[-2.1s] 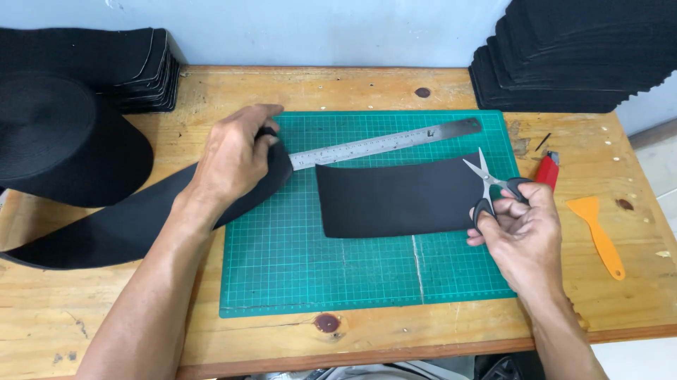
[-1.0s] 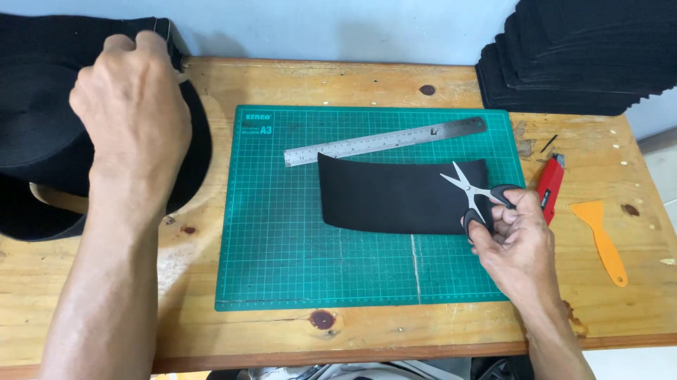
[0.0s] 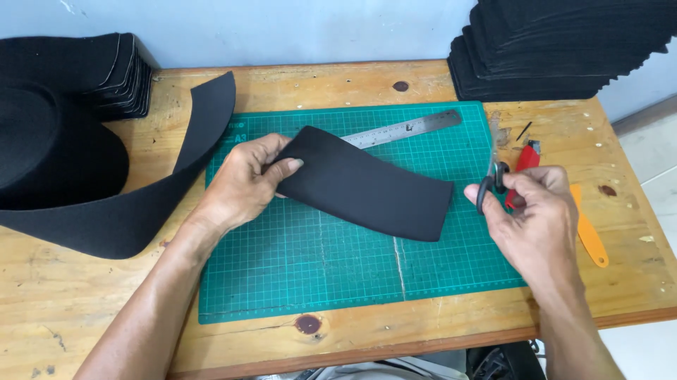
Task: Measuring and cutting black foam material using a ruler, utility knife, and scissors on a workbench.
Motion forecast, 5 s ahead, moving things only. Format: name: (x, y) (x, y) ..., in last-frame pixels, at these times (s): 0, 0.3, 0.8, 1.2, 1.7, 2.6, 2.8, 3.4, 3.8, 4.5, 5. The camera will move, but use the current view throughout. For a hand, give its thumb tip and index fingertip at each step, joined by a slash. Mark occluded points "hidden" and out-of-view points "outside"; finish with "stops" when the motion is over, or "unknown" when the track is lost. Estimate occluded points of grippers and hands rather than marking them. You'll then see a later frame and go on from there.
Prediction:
rectangular black foam piece: (365, 187) (364, 187) (359, 183) (368, 191) (374, 201) (385, 204) (389, 202) (401, 192) (415, 184) (424, 177) (407, 185)
black-handled scissors: (492, 172) (483, 146) (490, 131) stops
steel ruler: (368, 138) (368, 138) (368, 138) (368, 138) (368, 138) (368, 138) (368, 138) (355, 144) (344, 149) (317, 142) (348, 143)
left hand: (299, 162)/(303, 159) (295, 160)/(284, 126) (288, 169)/(290, 125) (309, 182)/(309, 169) (316, 206)/(329, 187) (338, 207)/(343, 194) (327, 181)/(327, 156) (300, 180)/(301, 156) (288, 189)/(293, 181) (262, 182)/(267, 183) (291, 186)/(296, 182)
right hand: (476, 192)/(496, 183) (480, 169)/(507, 149) (441, 169)/(455, 192) (448, 171)/(449, 151) (442, 168)/(441, 142) (427, 182)/(419, 146) (427, 170)/(435, 140) (437, 173)/(452, 139) (448, 163)/(463, 147) (455, 157)/(455, 138) (432, 163)/(438, 155)

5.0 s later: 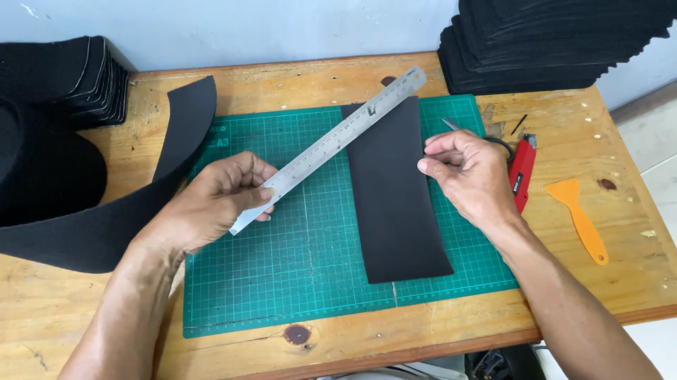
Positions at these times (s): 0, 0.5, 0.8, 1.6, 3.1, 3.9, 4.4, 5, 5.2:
rectangular black foam piece: (391, 190) (389, 184) (389, 184) (389, 184) (389, 184) (396, 177) (397, 170) stops
steel ruler: (328, 147) (324, 111) (344, 125) (287, 136) (289, 214) (305, 220) (318, 228) (309, 231) (304, 234)
left hand: (273, 192)/(278, 188) (288, 181)/(303, 168) (298, 188)/(319, 170) (346, 214)/(326, 205) (328, 223)/(342, 198) (344, 229)/(356, 204) (350, 241)/(364, 217) stops
right hand: (421, 162)/(428, 154) (413, 164)/(423, 154) (407, 169)/(406, 162) (371, 233)/(363, 218) (420, 188)/(428, 182) (423, 153)/(429, 162) (424, 161)/(432, 138) (424, 263)/(416, 221) (425, 260)/(418, 218)

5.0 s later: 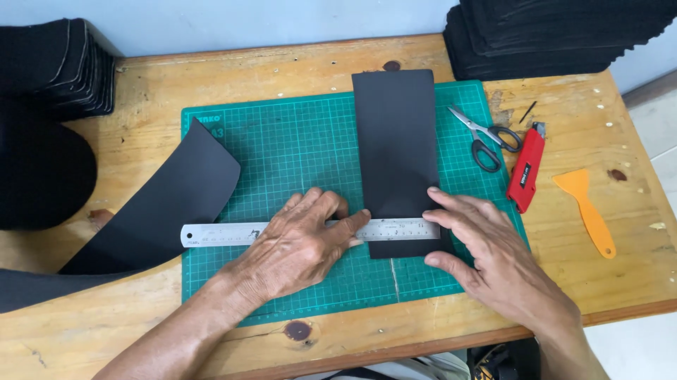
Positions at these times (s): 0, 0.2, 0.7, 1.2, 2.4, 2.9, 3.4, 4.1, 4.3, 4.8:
steel ruler: (311, 232) (308, 233) (307, 241) (309, 246) (311, 252) stops
left hand: (354, 238)/(368, 212) (352, 238)/(366, 211) (351, 245)/(367, 219) (352, 251)/(368, 222) (356, 257)/(371, 234) stops
right hand: (429, 259)/(422, 216) (431, 257)/(423, 213) (434, 254)/(428, 219) (431, 254)/(429, 219) (432, 252)/(431, 231) (432, 252)/(428, 232) (431, 252)/(429, 232) (432, 252)/(429, 231) (445, 244)/(433, 225) (443, 243)/(433, 229)

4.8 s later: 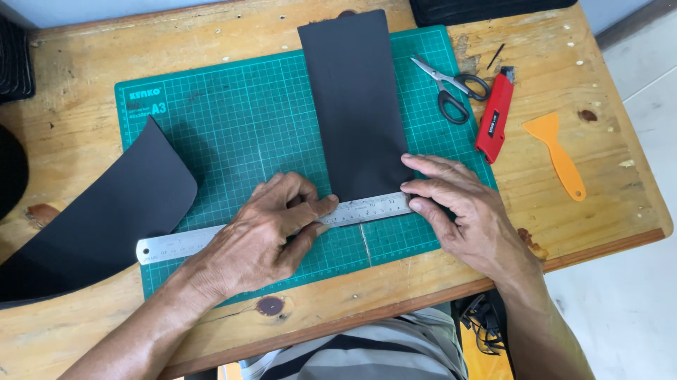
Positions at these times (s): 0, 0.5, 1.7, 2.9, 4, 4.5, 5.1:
right hand: (412, 202)/(401, 189) (411, 200)/(400, 188) (406, 206)/(398, 191) (414, 202)/(400, 191) (414, 201)/(400, 193) (415, 199)/(400, 193) (409, 206)/(399, 202)

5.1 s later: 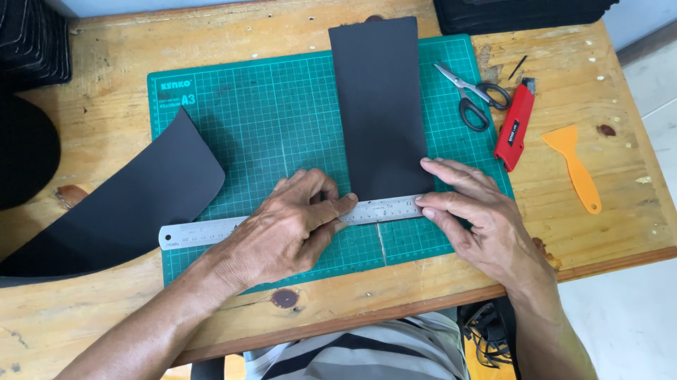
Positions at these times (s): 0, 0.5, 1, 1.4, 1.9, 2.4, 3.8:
red utility knife: (514, 126) (514, 126) (514, 126) (514, 124) (537, 164) (452, 248) (443, 245)
left hand: (340, 220)/(359, 201) (342, 218)/(386, 206) (392, 207)/(418, 207) (391, 227)/(404, 217) (402, 225)/(420, 216) (405, 224)/(429, 215) (401, 225)/(430, 214)
right hand: (426, 208)/(417, 204) (427, 209)/(417, 204) (428, 207)/(420, 198) (496, 114)/(533, 97) (536, 180)/(539, 128) (459, 258)/(447, 218) (445, 264)/(441, 212)

